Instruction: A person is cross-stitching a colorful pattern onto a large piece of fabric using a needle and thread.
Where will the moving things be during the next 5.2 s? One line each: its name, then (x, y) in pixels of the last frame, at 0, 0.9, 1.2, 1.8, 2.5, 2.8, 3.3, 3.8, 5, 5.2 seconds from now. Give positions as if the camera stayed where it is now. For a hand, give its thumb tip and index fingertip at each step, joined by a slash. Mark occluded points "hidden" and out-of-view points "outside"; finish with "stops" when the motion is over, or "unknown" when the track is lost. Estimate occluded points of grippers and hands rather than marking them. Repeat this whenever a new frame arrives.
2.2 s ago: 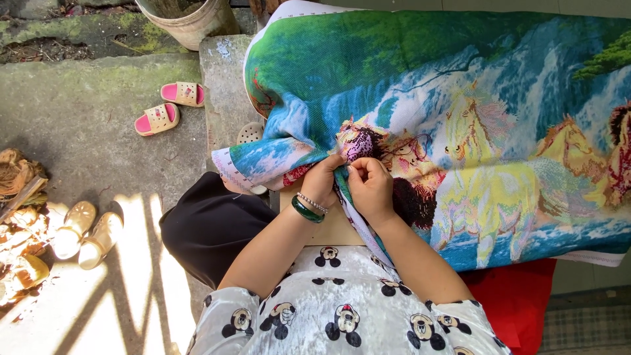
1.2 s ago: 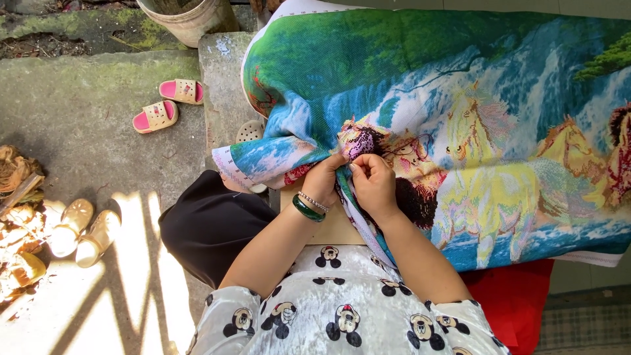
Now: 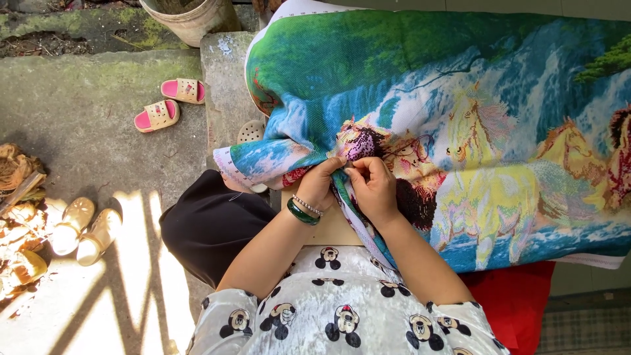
needle with dark red thread: (346, 166) (348, 166) (348, 165) (349, 166) (349, 165) (353, 152) (349, 163) (352, 162) (346, 155) (365, 126)
left hand: (346, 161)/(342, 156) (347, 161)/(343, 156) (348, 160)/(343, 156) (348, 161)/(342, 156) (345, 161)/(340, 158) (352, 160)/(342, 158) (352, 162)/(343, 158) (351, 162)/(343, 157) (357, 156)/(343, 148) (354, 157)/(341, 149)
right hand: (350, 168)/(356, 165) (353, 171)/(353, 168) (354, 169)/(353, 167) (354, 167)/(354, 167) (353, 167)/(353, 167) (361, 152)/(360, 148) (354, 186)/(361, 185) (352, 168)/(359, 153) (350, 150)/(350, 150) (377, 118)/(375, 125)

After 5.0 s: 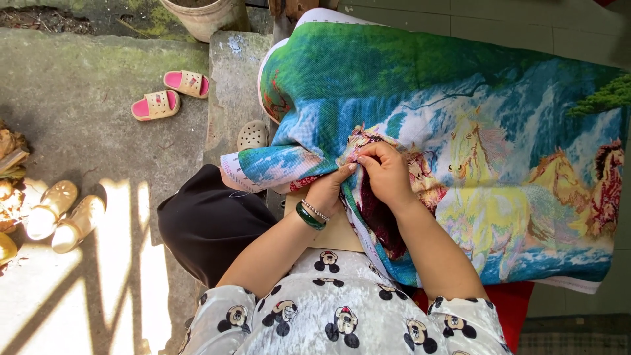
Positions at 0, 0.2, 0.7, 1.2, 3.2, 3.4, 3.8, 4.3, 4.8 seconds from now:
needle with dark red thread: (356, 160) (379, 133) hidden hidden hidden (398, 204) (351, 183) stops
left hand: (368, 162)/(353, 153) (365, 162)/(352, 154) (362, 163)/(352, 156) (354, 172)/(339, 167) (355, 199)/(362, 199) (344, 199)/(353, 202) (340, 189)/(348, 192) (335, 183)/(344, 185) (336, 183)/(345, 186)
right hand: (360, 156)/(361, 155) (391, 127)/(389, 134) unknown

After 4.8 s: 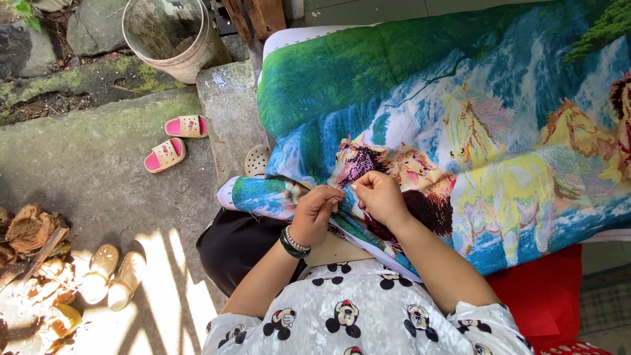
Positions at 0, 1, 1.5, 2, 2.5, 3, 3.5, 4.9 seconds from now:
cross-stitch fabric with horse pattern: (441, 141) (439, 141) (441, 141) (443, 143) (448, 145) (451, 146) (455, 147) (440, 140)
needle with dark red thread: (349, 186) (349, 182) (348, 186) (348, 187) (350, 189) (350, 190) (349, 188) (400, 141)
left hand: (335, 195)/(344, 195) (341, 184)/(340, 177) (342, 185)/(341, 180) (343, 187)/(341, 183) (345, 189)/(345, 186) (347, 192)/(346, 189) (349, 188)/(349, 187) (351, 196)/(348, 176)
right hand: (356, 186)/(354, 186) (350, 189)/(350, 187) (352, 190)/(352, 187) (351, 195)/(352, 190) (354, 193)/(354, 192) (354, 194)/(355, 194) (352, 193)/(355, 191) (425, 119)/(428, 120)

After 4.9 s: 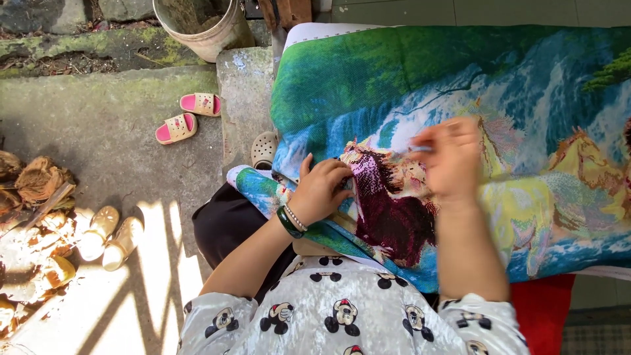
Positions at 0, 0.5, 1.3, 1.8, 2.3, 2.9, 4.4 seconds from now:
needle with dark red thread: (409, 145) (400, 161) (384, 187) (357, 189) stops
left hand: (353, 193)/(352, 173) (356, 205)/(354, 169) (355, 182)/(350, 181) (352, 181)/(351, 183) (353, 182)/(352, 182) (351, 182)/(352, 182) (353, 177)/(355, 184)

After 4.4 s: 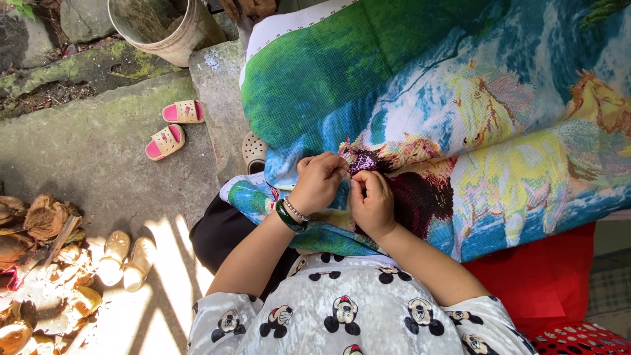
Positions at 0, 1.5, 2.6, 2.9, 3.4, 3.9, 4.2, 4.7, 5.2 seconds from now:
needle with dark red thread: (349, 176) (349, 176) (349, 175) (349, 176) (348, 175) (350, 170) (339, 165) (351, 174) (348, 176)
left hand: (344, 166)/(347, 173) (344, 169)/(347, 173) (344, 171)/(347, 174) (343, 170)/(348, 174) (344, 173)/(348, 175) (343, 183)/(343, 175) stops
right hand: (355, 179)/(355, 178) (356, 179)/(355, 178) (357, 178)/(355, 178) (356, 178)/(355, 178) (352, 179)/(355, 176) (356, 168)/(357, 168) (343, 164)/(347, 163) (360, 185)/(360, 169) (357, 179)/(360, 147)

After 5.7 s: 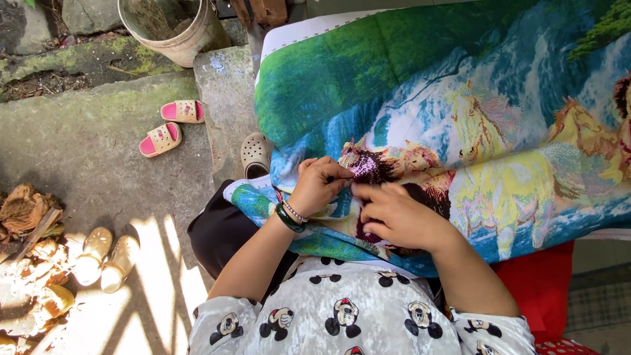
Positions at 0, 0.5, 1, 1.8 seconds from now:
right hand: (363, 225)/(364, 224) (351, 177)/(350, 173) stops

